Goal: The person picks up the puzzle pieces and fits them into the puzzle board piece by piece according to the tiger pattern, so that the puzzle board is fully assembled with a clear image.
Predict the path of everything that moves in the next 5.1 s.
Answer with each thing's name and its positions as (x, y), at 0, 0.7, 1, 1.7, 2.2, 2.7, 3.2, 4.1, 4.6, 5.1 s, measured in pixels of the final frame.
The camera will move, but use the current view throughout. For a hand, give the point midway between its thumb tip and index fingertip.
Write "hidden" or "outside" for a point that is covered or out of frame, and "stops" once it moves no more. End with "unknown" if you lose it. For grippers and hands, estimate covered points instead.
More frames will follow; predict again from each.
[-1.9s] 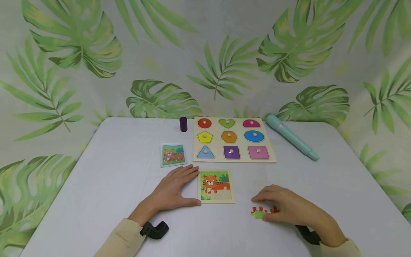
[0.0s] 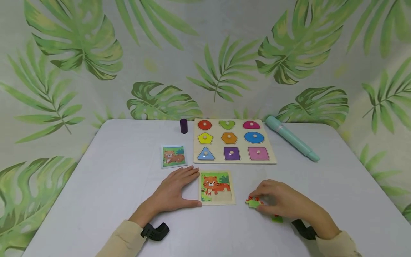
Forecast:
green and orange puzzle piece: (254, 203) (240, 193) (233, 192) (220, 195) (217, 197) stops
right hand: (254, 202) (242, 194) (236, 192) (223, 195) (219, 197) (218, 198) (218, 197) (227, 194) (241, 195) (252, 196)

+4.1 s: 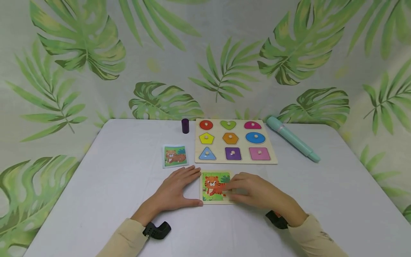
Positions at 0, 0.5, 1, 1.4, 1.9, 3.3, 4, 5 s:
orange and green corner puzzle piece: (277, 216) (277, 216) (277, 216) (277, 216) (277, 216) (277, 213) (276, 210) (265, 199)
right hand: (228, 194) (242, 194) (254, 196) (262, 200) (271, 206) (275, 212) (274, 211) (265, 201)

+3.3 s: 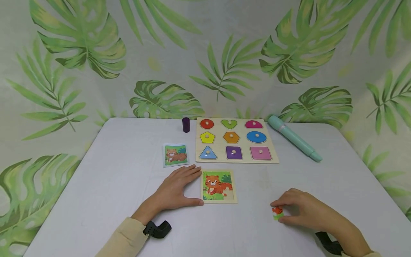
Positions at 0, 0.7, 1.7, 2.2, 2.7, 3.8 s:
orange and green corner puzzle piece: (278, 213) (277, 210) (266, 199) (260, 194) (255, 191) (234, 191)
right hand: (276, 212) (275, 211) (266, 201) (260, 197) (255, 193) (235, 192)

